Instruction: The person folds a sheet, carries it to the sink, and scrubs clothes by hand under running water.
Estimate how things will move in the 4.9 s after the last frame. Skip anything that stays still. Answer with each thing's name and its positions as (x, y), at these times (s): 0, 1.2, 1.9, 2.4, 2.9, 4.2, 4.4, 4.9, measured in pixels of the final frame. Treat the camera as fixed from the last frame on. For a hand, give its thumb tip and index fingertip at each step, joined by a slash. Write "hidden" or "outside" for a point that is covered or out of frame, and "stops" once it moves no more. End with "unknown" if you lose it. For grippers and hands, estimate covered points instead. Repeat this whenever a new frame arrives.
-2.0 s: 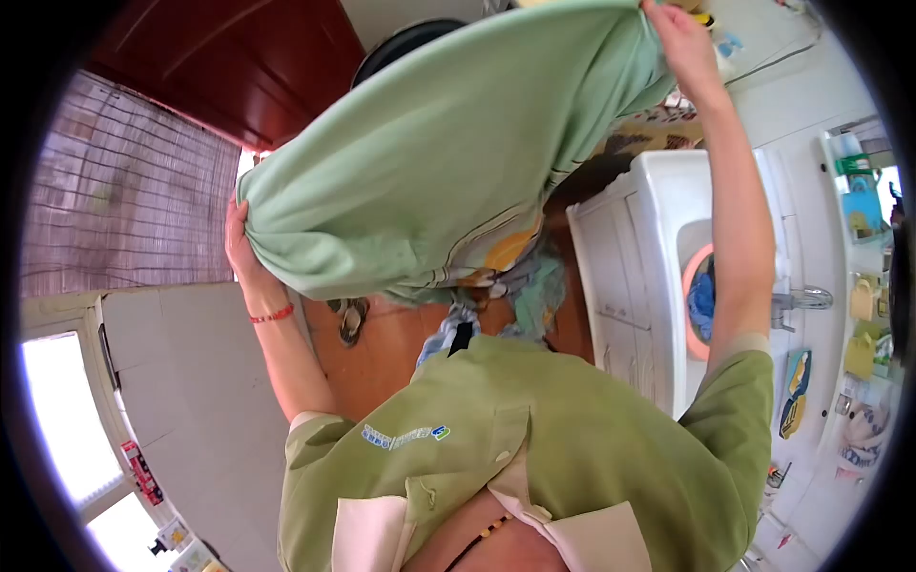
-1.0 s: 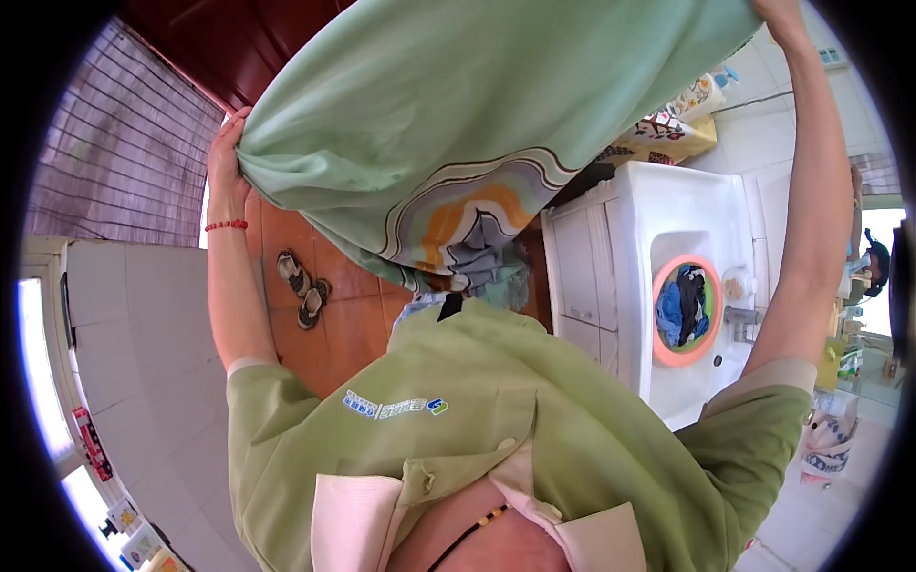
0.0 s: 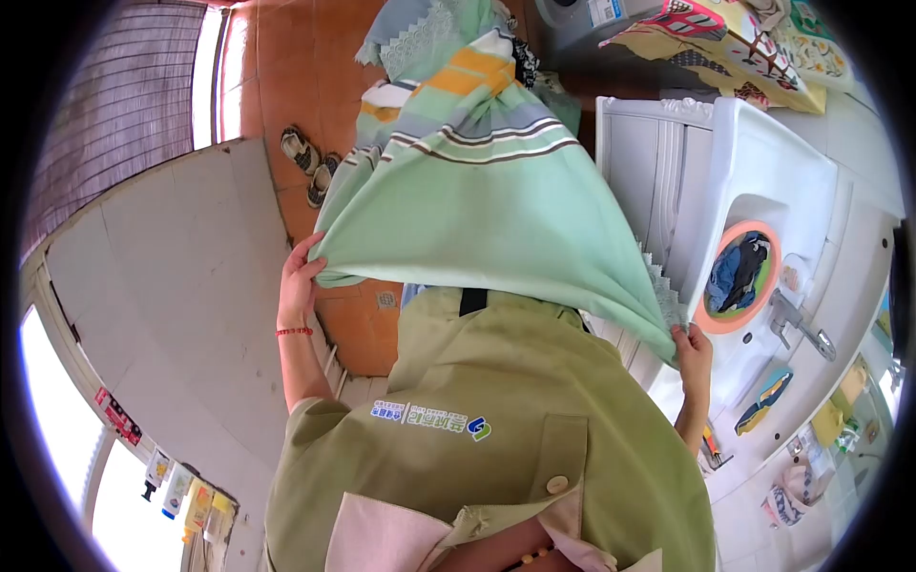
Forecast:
green striped sheet: (479, 193) (595, 185) (483, 290) (461, 311) (457, 305) (442, 260) (436, 258) (462, 278)
left hand: (322, 260)/(323, 235) (347, 282)/(345, 269) (359, 302)/(348, 300) (340, 304)/(337, 305) (336, 301)/(338, 298) (383, 385)/(371, 391) (357, 330)/(357, 335) (387, 313)/(375, 323)
right hand: (676, 327)/(671, 335) (814, 414)/(815, 402) (705, 471)/(706, 460) (670, 478)/(671, 468) (654, 467)/(654, 460) (480, 239)/(492, 240) (545, 268)/(547, 257) (559, 367)/(564, 351)

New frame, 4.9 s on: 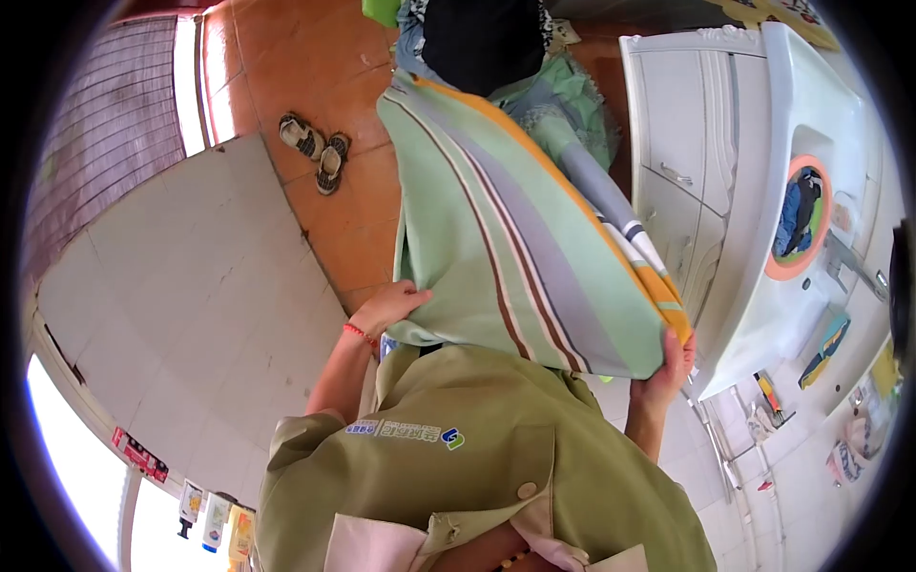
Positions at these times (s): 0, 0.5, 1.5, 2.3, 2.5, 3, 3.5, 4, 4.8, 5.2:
green striped sheet: (522, 236) (517, 238) (682, 478) hidden hidden (793, 264) (807, 270) (807, 241) (803, 235) (780, 221)
pink basin of clothes: (800, 217) (800, 217) (800, 217) (800, 217) (800, 217) (800, 217) (805, 228) (783, 295) (779, 279) (779, 279)
left hand: (430, 292)/(415, 306) (411, 292)/(401, 296) (315, 82)/(349, 72) unknown

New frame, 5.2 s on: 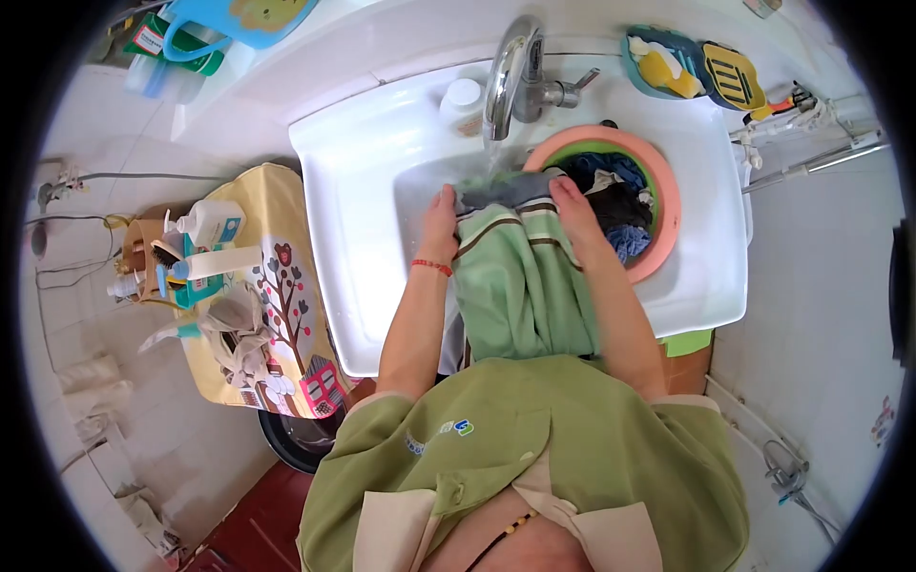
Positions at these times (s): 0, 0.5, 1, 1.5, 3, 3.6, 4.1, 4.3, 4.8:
green striped sheet: (522, 272) (519, 290) (508, 264) (504, 297) (511, 294) (507, 267) (510, 304) (506, 266) (494, 275)
left hand: (445, 186)/(463, 187) (470, 199)/(494, 201) (453, 185)/(470, 180) (459, 196)/(482, 188) (468, 189)/(486, 188) (443, 185)/(459, 184) (483, 190)/(485, 193) (451, 184)/(462, 182) (426, 216)/(418, 205)
right hand: (557, 189)/(547, 186) (481, 190)/(492, 188) (524, 172)/(530, 167) (459, 215)/(469, 210) (463, 200)/(469, 195) (504, 174)/(507, 176) (461, 210)/(472, 211) (503, 181)/(514, 185) (510, 221)/(508, 207)

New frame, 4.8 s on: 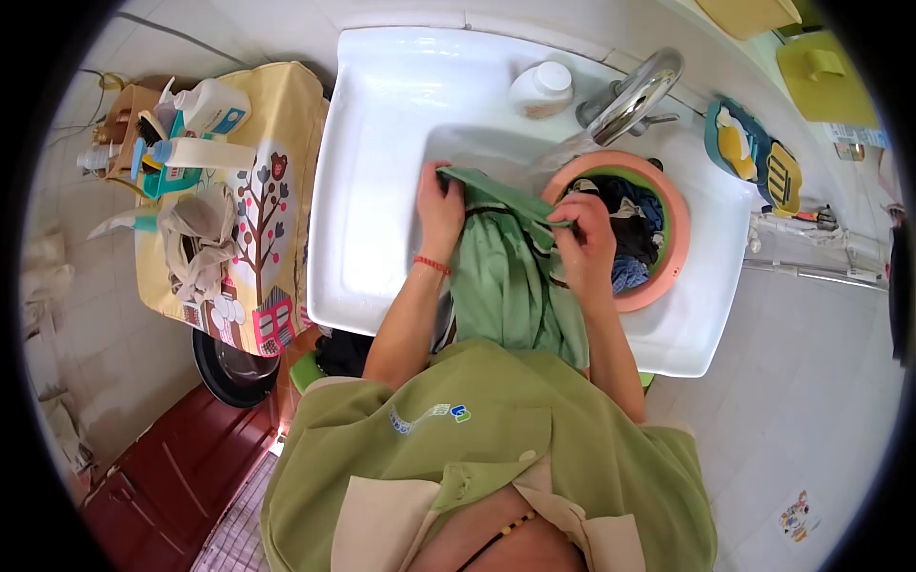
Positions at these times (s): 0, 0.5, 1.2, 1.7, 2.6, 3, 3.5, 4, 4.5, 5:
green striped sheet: (511, 265) (531, 264) (535, 264) (521, 287) (527, 284) (522, 279) (506, 311) (520, 296) (503, 314) (502, 312)
yellow soap piece: (731, 143) (731, 143) (731, 139) (666, 165) (496, 241) (501, 233) hidden hidden hidden hidden
left hand: (456, 178)/(451, 164) (471, 181)/(500, 170) (518, 172)/(552, 192) (510, 188)/(535, 185) (484, 215)/(530, 199) (481, 206)/(527, 192) (444, 208)/(490, 188) (461, 218)/(501, 214) (458, 213)/(509, 199) (457, 213)/(513, 203)
right hand: (553, 219)/(558, 206) (598, 213)/(601, 201) (729, 133)/(733, 130) (522, 202)/(524, 194) (641, 153)/(648, 141) (596, 177)/(611, 153) (454, 239)/(466, 223) (437, 273)/(444, 267) (471, 232)/(481, 230) (482, 212)/(491, 217)

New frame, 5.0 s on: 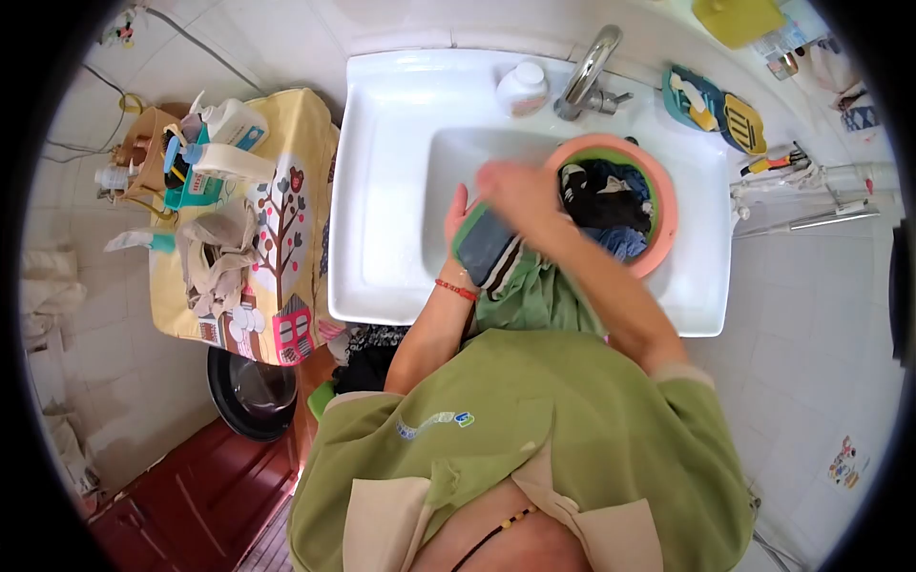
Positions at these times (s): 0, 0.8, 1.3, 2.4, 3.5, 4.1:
green striped sheet: (515, 272) (532, 257) (526, 264) (499, 280) (497, 264) (507, 264)
left hand: (464, 186)/(511, 173) (457, 171)/(520, 176) (464, 162)/(503, 179) (451, 199)/(476, 186) (453, 202)/(481, 188) (456, 207)/(487, 195)
right hand: (486, 190)/(493, 195) (537, 141)/(543, 159) (538, 205)/(530, 192) (435, 219)/(452, 213) (443, 250)/(452, 245) (451, 206)/(459, 212)

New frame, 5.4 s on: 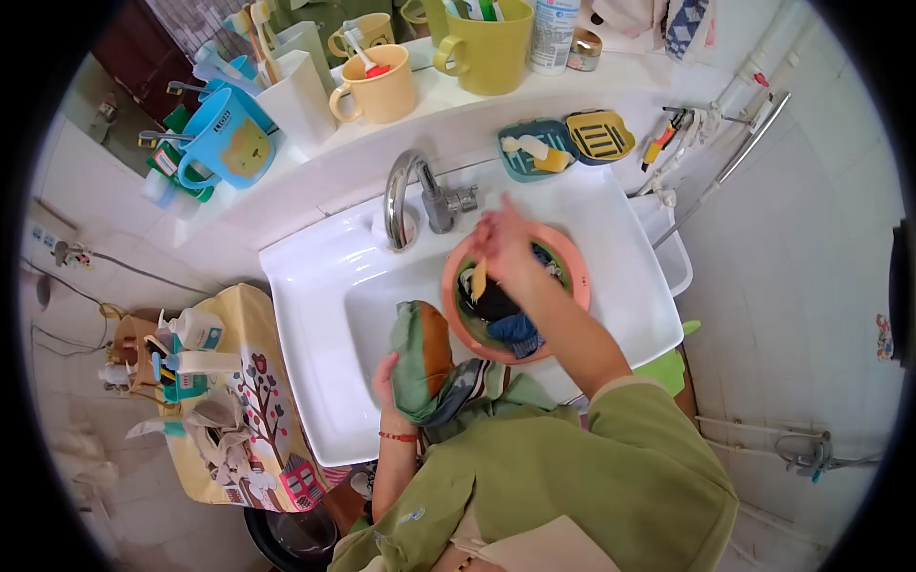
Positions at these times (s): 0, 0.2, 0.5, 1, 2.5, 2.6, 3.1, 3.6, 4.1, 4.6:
green striped sheet: (451, 379) (451, 376) (450, 388) (449, 396) (421, 407) (409, 391) (414, 410) (419, 397) (420, 410) (414, 414)
yellow soap piece: (478, 279) (517, 276) (520, 266) stops
left hand: (393, 351)/(418, 333) (397, 352)/(415, 333) (375, 359)/(393, 338) (366, 342)/(384, 326) (356, 331)/(371, 329) (341, 335)/(353, 340) (354, 321)/(366, 328) (356, 324)/(372, 317) (353, 327)/(369, 327) (365, 329)/(374, 323)
right hand: (484, 201)/(479, 216) (523, 184)/(515, 198) (516, 261)/(524, 250) (426, 367)/(421, 360) (374, 334)/(389, 330) (387, 308)/(402, 314) (356, 342)/(367, 340) (367, 325)/(381, 323) (376, 319)/(385, 313) (352, 356)/(363, 351)

